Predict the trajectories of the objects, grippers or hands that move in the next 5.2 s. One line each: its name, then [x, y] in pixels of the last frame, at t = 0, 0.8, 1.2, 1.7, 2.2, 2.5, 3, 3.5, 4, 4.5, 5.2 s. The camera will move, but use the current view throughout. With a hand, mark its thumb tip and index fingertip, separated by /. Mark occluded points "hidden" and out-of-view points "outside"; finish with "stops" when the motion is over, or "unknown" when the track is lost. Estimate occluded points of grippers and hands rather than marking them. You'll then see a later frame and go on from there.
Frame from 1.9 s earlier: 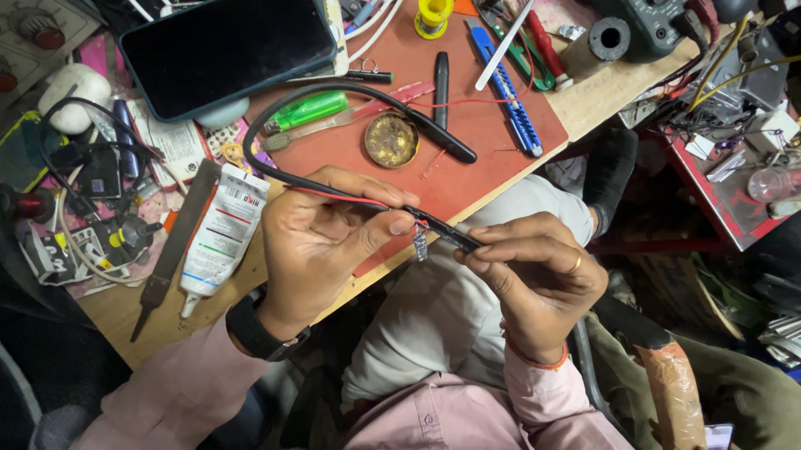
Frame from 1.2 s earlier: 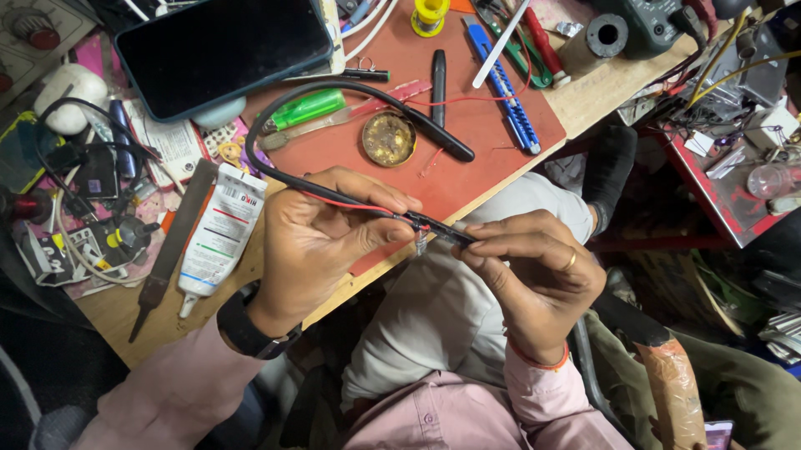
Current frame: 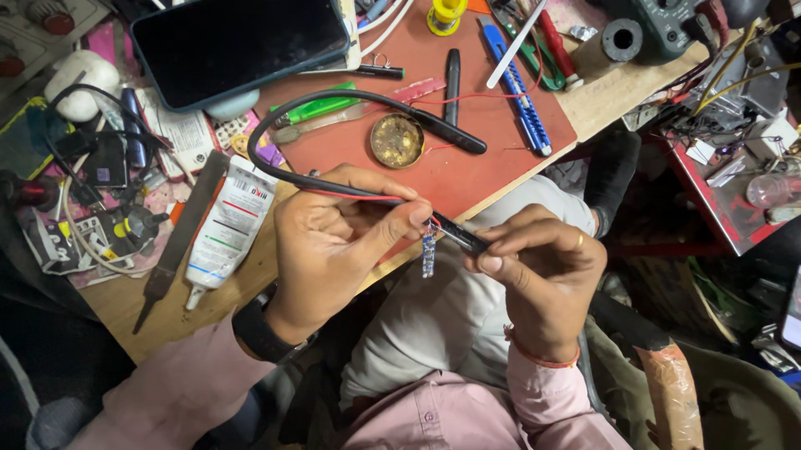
black neckband earphones: [253, 148] [480, 99] [488, 105] [308, 156] [279, 155] [274, 146] [287, 123] [284, 115] [288, 113] [274, 120] [279, 129]
left hand: [416, 216]/[407, 199] [448, 180]/[440, 158] [459, 173]/[454, 154] [428, 216]/[426, 194] [421, 214]/[421, 193] [413, 209]/[417, 189] [418, 216]/[428, 203] [417, 220]/[424, 209] [422, 218]/[427, 212] [408, 204]/[419, 200] [416, 208]/[425, 195]
right hand: [485, 258]/[498, 248] [538, 266]/[546, 216] [537, 274]/[522, 259] [533, 231]/[539, 207] [523, 225]/[544, 201] [509, 233]/[530, 224] [449, 208]/[442, 181] [426, 197]/[431, 179] [418, 188]/[421, 172] [486, 260]/[517, 222] [502, 241]/[517, 227]

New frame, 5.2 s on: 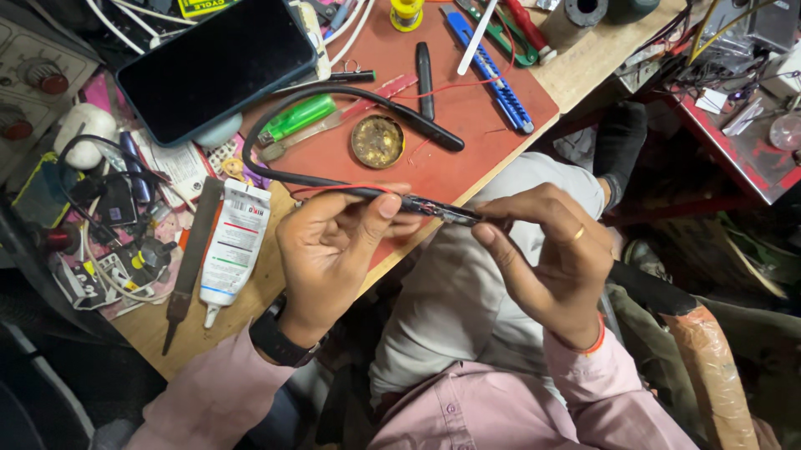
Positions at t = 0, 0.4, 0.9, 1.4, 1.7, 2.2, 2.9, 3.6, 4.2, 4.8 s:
black neckband earphones: [247, 150] [249, 152] [254, 152] [259, 149] [262, 151] [273, 177] [264, 173] stops
left hand: [389, 205]/[399, 191] [390, 206]/[400, 191] [391, 205]/[401, 192] [392, 208]/[402, 198] [391, 209]/[401, 199] [429, 232]/[420, 204] [427, 231]/[424, 200] [423, 235]/[417, 204] stops
right hand: [480, 225]/[491, 209] [472, 227]/[476, 208] [468, 230]/[481, 210] [467, 231]/[478, 213] [463, 228]/[476, 206] [456, 231]/[474, 208] [461, 233]/[470, 210] [459, 228]/[453, 213] [472, 227]/[462, 211] [482, 227]/[464, 204]

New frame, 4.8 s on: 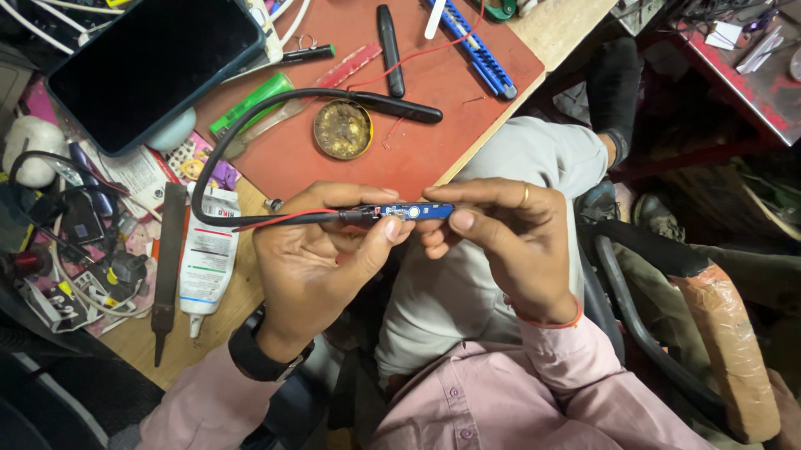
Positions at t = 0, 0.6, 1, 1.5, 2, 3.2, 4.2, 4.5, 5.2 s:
left hand: [389, 227]/[384, 195] [392, 226]/[385, 194] [396, 227]/[389, 193] [406, 234]/[400, 200] [405, 230]/[402, 196] [408, 227]/[407, 196] [373, 205]/[378, 183] [374, 203]/[379, 183] [371, 228]/[375, 201]
right hand: [460, 214]/[438, 191] [441, 216]/[434, 202] [439, 215]/[431, 201] [441, 220]/[438, 203] [464, 217]/[447, 202] [448, 217]/[444, 205] [460, 178]/[456, 193] [456, 179]/[454, 192] [411, 221]/[403, 211]

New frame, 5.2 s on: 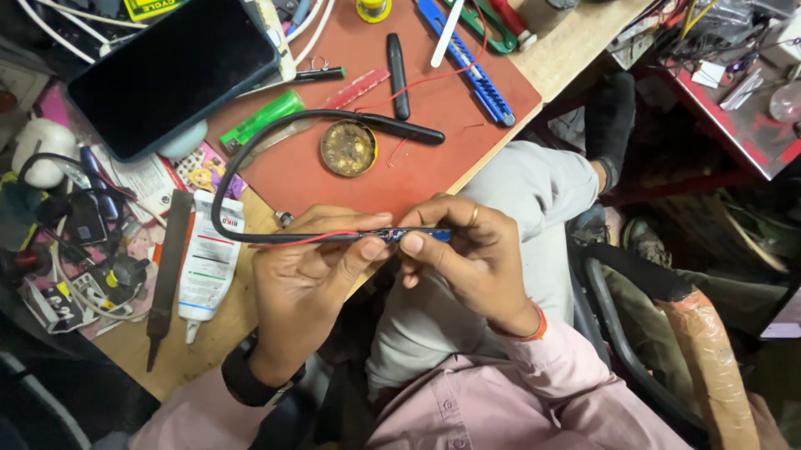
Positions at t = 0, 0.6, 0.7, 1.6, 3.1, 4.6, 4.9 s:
black neckband earphones: [218, 200] [202, 207] [201, 208] [188, 211] [193, 211] [206, 202] [210, 201]
left hand: [374, 243]/[379, 217] [363, 245]/[366, 220] [364, 247]/[367, 222] [350, 247]/[352, 220] [361, 247]/[359, 218] [372, 231]/[381, 211] [373, 224]/[376, 211]
right hand: [412, 238]/[405, 228] [426, 229]/[429, 213] [426, 227]/[431, 212] [418, 228]/[423, 217] [407, 244]/[412, 213] [467, 136]/[458, 120] [470, 136]/[482, 115]

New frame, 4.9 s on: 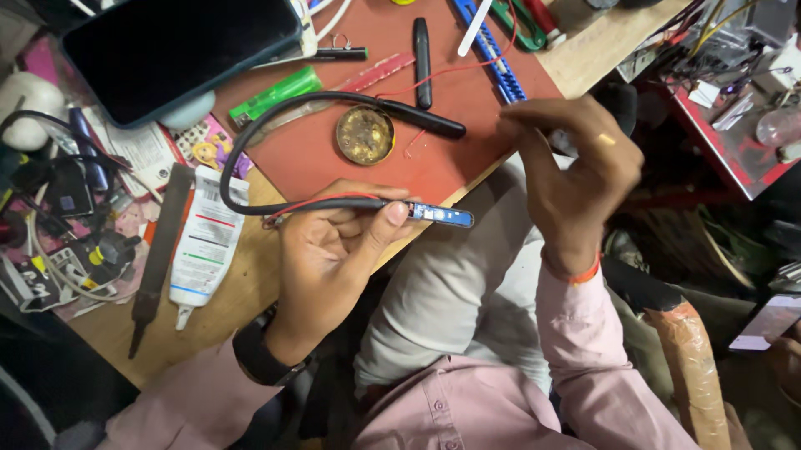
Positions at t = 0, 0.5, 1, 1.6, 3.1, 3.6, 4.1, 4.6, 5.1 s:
black neckband earphones: [227, 175] [236, 165] [238, 165] [238, 165] [278, 128] [486, 129] [513, 129] [261, 139] [253, 194]
thin metal pin: hidden [441, 213] [433, 209] [434, 207] hidden hidden hidden hidden [463, 147]
right hand: [503, 128]/[521, 107] [440, 214]/[466, 205] [425, 212]/[454, 207] [445, 200]/[468, 198] [452, 222]/[463, 206] [471, 213]/[467, 179] [501, 236]/[501, 200] [466, 218]/[464, 194] [456, 236]/[472, 210]

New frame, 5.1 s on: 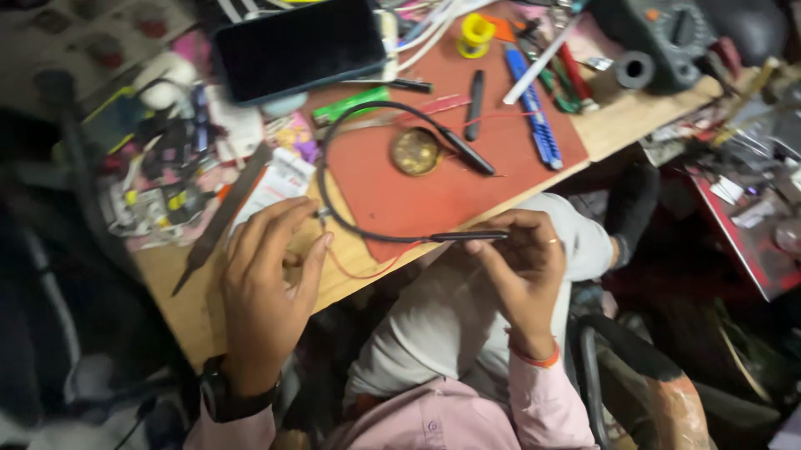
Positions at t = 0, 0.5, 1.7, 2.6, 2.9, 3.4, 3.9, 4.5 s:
black neckband earphones: [322, 172] [328, 155] [374, 123] [293, 203] [288, 206] [289, 208] [276, 218] [273, 222]
left hand: [323, 240]/[311, 213] [327, 244]/[321, 228] [416, 232]/[397, 238] [454, 245]/[449, 228] [466, 215]/[459, 223] [466, 207]/[457, 220] stops
right hand: [478, 244]/[496, 224] [478, 249]/[493, 236] [475, 253]/[473, 251] [710, 333]/[709, 310] [711, 330]/[707, 309] [702, 339]/[701, 317] [681, 423]/[684, 405] [655, 449]/[659, 435]

